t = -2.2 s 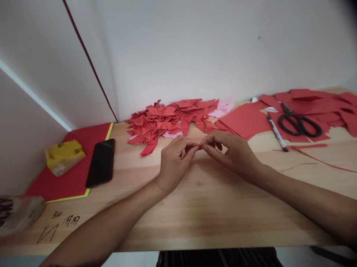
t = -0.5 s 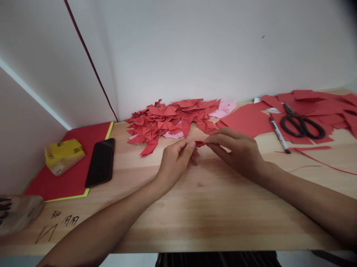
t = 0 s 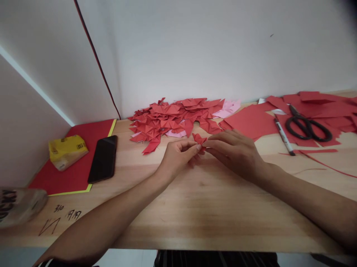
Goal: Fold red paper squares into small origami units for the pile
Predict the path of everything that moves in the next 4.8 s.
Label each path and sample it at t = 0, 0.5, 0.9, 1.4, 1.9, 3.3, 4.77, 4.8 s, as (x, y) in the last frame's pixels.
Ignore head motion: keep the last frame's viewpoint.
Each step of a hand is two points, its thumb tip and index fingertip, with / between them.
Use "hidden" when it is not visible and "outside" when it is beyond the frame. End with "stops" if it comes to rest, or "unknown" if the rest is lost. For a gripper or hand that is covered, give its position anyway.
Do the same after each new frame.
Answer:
left hand: (203, 147)/(204, 148) (200, 148)/(203, 149) (197, 147)/(198, 150) (198, 147)/(199, 148) (198, 145)/(199, 148) (201, 149)/(200, 151) (199, 150)/(198, 154) (199, 150)/(198, 155)
right hand: (211, 147)/(205, 148) (208, 150)/(203, 148) (207, 149)/(200, 144) (206, 150)/(202, 149) (206, 147)/(205, 148) (203, 147)/(204, 149) (207, 140)/(210, 147) (206, 142)/(210, 148)

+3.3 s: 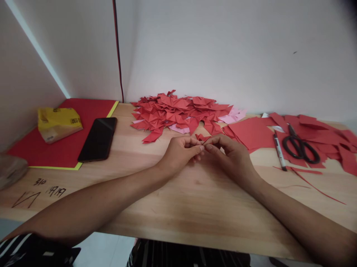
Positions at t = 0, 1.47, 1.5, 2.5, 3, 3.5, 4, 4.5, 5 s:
left hand: (204, 148)/(203, 150) (202, 148)/(201, 152) (202, 148)/(201, 153) (204, 151)/(200, 157) (205, 152)/(202, 160) (202, 148)/(199, 155) (202, 149)/(203, 158) (201, 152)/(203, 162) (205, 156)/(204, 163)
right hand: (207, 146)/(206, 148) (213, 140)/(214, 147) (211, 142)/(213, 149) (207, 147)/(214, 158) (206, 148)/(213, 159) (210, 147)/(209, 147) (210, 149)/(211, 151) stops

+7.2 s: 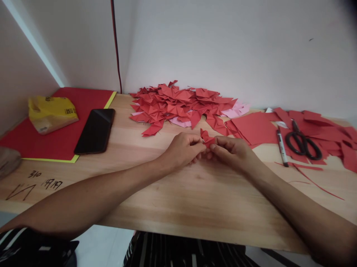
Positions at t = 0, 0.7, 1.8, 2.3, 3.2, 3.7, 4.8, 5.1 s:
left hand: (202, 149)/(203, 156) (207, 146)/(206, 156) (206, 143)/(201, 150) (207, 145)/(201, 153) (206, 142)/(204, 150) (203, 143)/(201, 150) (205, 142)/(206, 142) (203, 143)/(204, 138)
right hand: (208, 148)/(209, 156) (207, 148)/(208, 156) (218, 136)/(218, 136) (213, 141)/(214, 141) (213, 141)/(216, 144) (211, 144)/(212, 146) stops

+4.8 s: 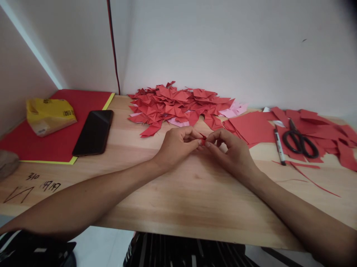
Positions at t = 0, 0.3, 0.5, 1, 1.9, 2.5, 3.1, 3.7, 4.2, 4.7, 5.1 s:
left hand: (203, 142)/(204, 142) (200, 143)/(201, 138) (200, 143)/(202, 139) (200, 144)/(201, 141) (200, 142)/(200, 140) (203, 140)/(203, 139) (198, 146)/(203, 143) (198, 144)/(200, 140) (199, 145)/(199, 147) stops
right hand: (207, 144)/(210, 145) (208, 143)/(209, 143) (210, 142)/(209, 143) (209, 144)/(206, 146) (207, 147)/(203, 149) (207, 141)/(207, 145) (206, 147)/(209, 150) unknown

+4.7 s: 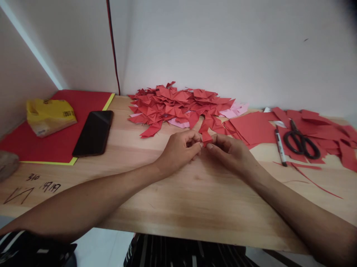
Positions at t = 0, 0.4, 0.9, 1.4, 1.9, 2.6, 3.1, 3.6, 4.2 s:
small folded red paper piece: (206, 138) (206, 138) (206, 138) (206, 138) (206, 138) (206, 138) (209, 137) (208, 133) (200, 125)
left hand: (198, 146)/(199, 148) (199, 147)/(200, 148) (200, 147)/(200, 148) (201, 146)/(199, 148) (199, 146)/(200, 147) (200, 145)/(201, 147) (199, 147)/(201, 148) (200, 137)/(195, 133) (204, 133)/(193, 124)
right hand: (207, 145)/(209, 151) (207, 147)/(209, 152) (206, 147)/(210, 153) (206, 146)/(211, 153) (205, 146)/(211, 153) (206, 147)/(213, 153) (214, 140)/(212, 144) (209, 134)/(214, 140) (200, 124)/(196, 121)

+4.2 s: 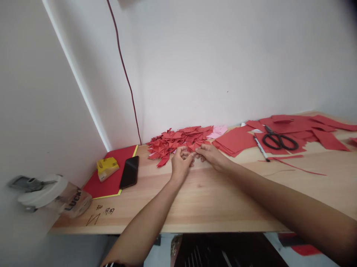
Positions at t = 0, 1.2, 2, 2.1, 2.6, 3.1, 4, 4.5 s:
small folded red paper piece: (193, 149) (192, 150) (189, 152) (189, 152) (189, 151) (191, 151) (188, 155) (190, 155)
left hand: (195, 153)/(187, 150) (190, 154)/(187, 152) (181, 154)/(178, 149) (180, 154)/(177, 148) (181, 150)/(179, 148) (192, 155)/(187, 151) (188, 157)/(181, 150) (190, 157)/(184, 149)

